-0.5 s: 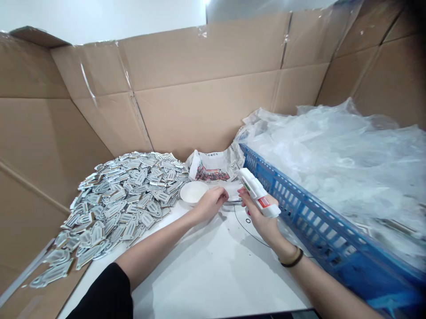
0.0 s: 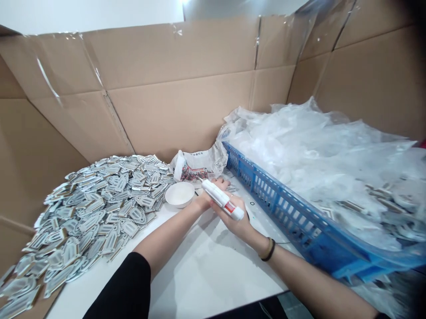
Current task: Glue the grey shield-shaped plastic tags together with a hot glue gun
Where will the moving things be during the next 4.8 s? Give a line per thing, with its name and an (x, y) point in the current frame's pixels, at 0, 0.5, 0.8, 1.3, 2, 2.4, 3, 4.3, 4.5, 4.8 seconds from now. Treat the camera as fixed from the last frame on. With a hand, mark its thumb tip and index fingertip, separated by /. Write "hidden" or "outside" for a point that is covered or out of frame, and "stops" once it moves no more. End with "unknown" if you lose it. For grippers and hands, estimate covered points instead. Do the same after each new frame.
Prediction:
white hot glue gun: (222, 198) (236, 189) (240, 187) (230, 192) (226, 187) (225, 191) (229, 186) (236, 189) (239, 188) (248, 189)
grey shield-shaped plastic tag: hidden hidden hidden hidden hidden (196, 221) (195, 224) (211, 230) stops
small clear plastic bag: (214, 195) (213, 198) (197, 218) (195, 242) (200, 235) (267, 115) hidden hidden hidden hidden
left hand: (230, 195)/(229, 192) (213, 184)/(215, 187) (192, 203)/(195, 206) (181, 222)/(187, 230) (209, 206)/(190, 217) (270, 116)/(269, 115) (195, 216)/(201, 219) unknown
right hand: (210, 200)/(220, 212) (221, 189)/(226, 201) (223, 188)/(227, 196) (217, 193)/(224, 205) (215, 193)/(217, 199) (215, 195)/(218, 201) (220, 189)/(220, 196) (224, 190)/(229, 204) (227, 189)/(232, 202) (233, 185)/(234, 198)

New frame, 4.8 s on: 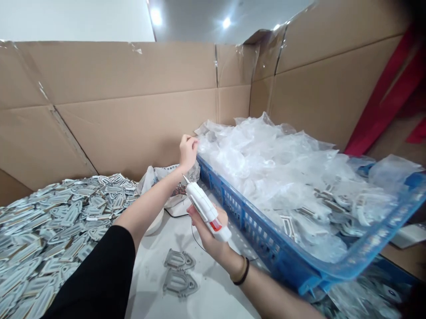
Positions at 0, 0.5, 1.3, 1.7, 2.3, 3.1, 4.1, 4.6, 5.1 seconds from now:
white hot glue gun: (207, 211) (217, 208) (219, 206) (219, 205) (215, 205) (216, 200) (181, 217) (185, 228) (187, 224)
left hand: (194, 144)/(199, 144) (215, 151)/(219, 146) (188, 166)/(178, 165) (192, 164)/(191, 161) unknown
right hand: (190, 209)/(194, 223) (197, 205)/(193, 210) unknown

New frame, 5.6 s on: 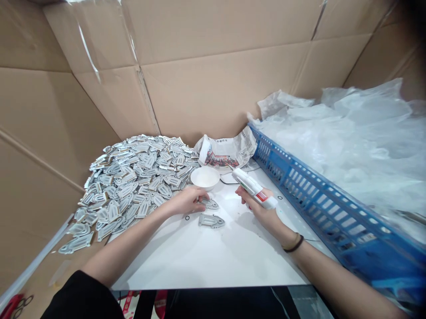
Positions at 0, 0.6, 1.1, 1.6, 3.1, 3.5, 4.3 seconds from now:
white hot glue gun: (254, 189) (254, 188) (255, 187) (255, 188) hidden (234, 203) (233, 204)
grey shield-shaped plastic tag: (208, 204) (207, 207) (206, 204) (200, 188) (201, 191) (204, 192) (204, 193)
left hand: (204, 210)/(208, 201) (203, 211)/(206, 203) (205, 208)/(201, 206) (209, 189)/(205, 189) (207, 188)/(206, 194) (206, 193)/(208, 194) (210, 191)/(209, 195)

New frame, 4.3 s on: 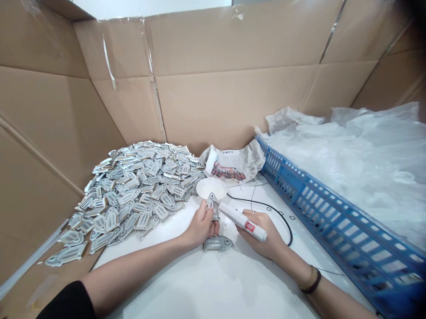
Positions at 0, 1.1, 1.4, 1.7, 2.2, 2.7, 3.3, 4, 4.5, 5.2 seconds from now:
white hot glue gun: (242, 222) (248, 220) (248, 219) (249, 217) (250, 216) (245, 220) (245, 221) (246, 222) (247, 221) (249, 218)
grey shield-shaped plastic tag: (212, 206) (212, 208) (214, 212) (222, 207) (215, 208) (215, 212) (215, 215) stops
left hand: (217, 205)/(216, 208) (213, 212)/(211, 211) (218, 212)/(215, 213) (226, 212)/(220, 215) (217, 203)/(212, 207) (219, 205)/(213, 208) (220, 208)/(214, 209) (220, 209)/(214, 210) stops

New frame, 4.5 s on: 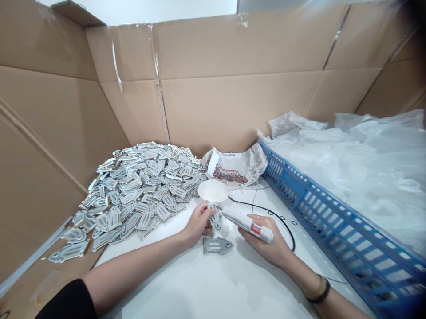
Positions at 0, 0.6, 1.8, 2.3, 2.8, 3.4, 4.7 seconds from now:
white hot glue gun: (248, 224) (250, 221) hidden (260, 211) (262, 210) (266, 206) (266, 207)
grey shield-shaped plastic tag: (218, 245) (218, 245) (218, 245) (218, 245) (218, 245) (218, 245) (216, 228)
left hand: (218, 211)/(212, 211) (220, 214)/(217, 213) (208, 223)/(203, 219) (214, 203)/(211, 202) unknown

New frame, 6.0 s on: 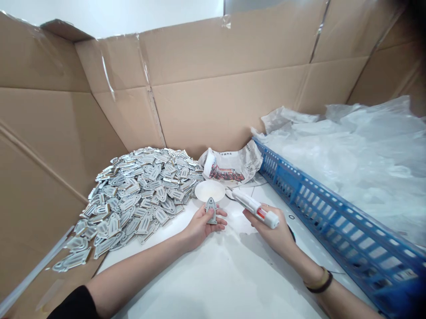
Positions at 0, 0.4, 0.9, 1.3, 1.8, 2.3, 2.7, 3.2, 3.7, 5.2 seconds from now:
white hot glue gun: (255, 207) (252, 212) (245, 220) (243, 223) (243, 223) (244, 223) (245, 221) (251, 216) (258, 211) (244, 225)
grey shield-shaped plastic tag: (211, 211) (211, 212) (212, 208) (213, 210) (213, 210) (214, 211) (213, 212) (215, 216) (222, 215) (215, 218)
left hand: (218, 206)/(217, 207) (216, 207)/(214, 211) (220, 209)/(216, 212) (222, 211)/(219, 213) (222, 211)/(220, 213) (223, 212)/(220, 213) (216, 217)/(215, 214) (217, 222)/(216, 219) (221, 211)/(216, 213) (219, 209)/(212, 211)
right hand: (244, 210)/(256, 223) (240, 214)/(254, 227) (237, 223)/(249, 234) (237, 226)/(248, 237) (238, 226)/(249, 237) (238, 225)/(249, 236) (237, 222)/(251, 234) (239, 217)/(255, 230) (243, 213)/(253, 225) (242, 228)/(251, 236)

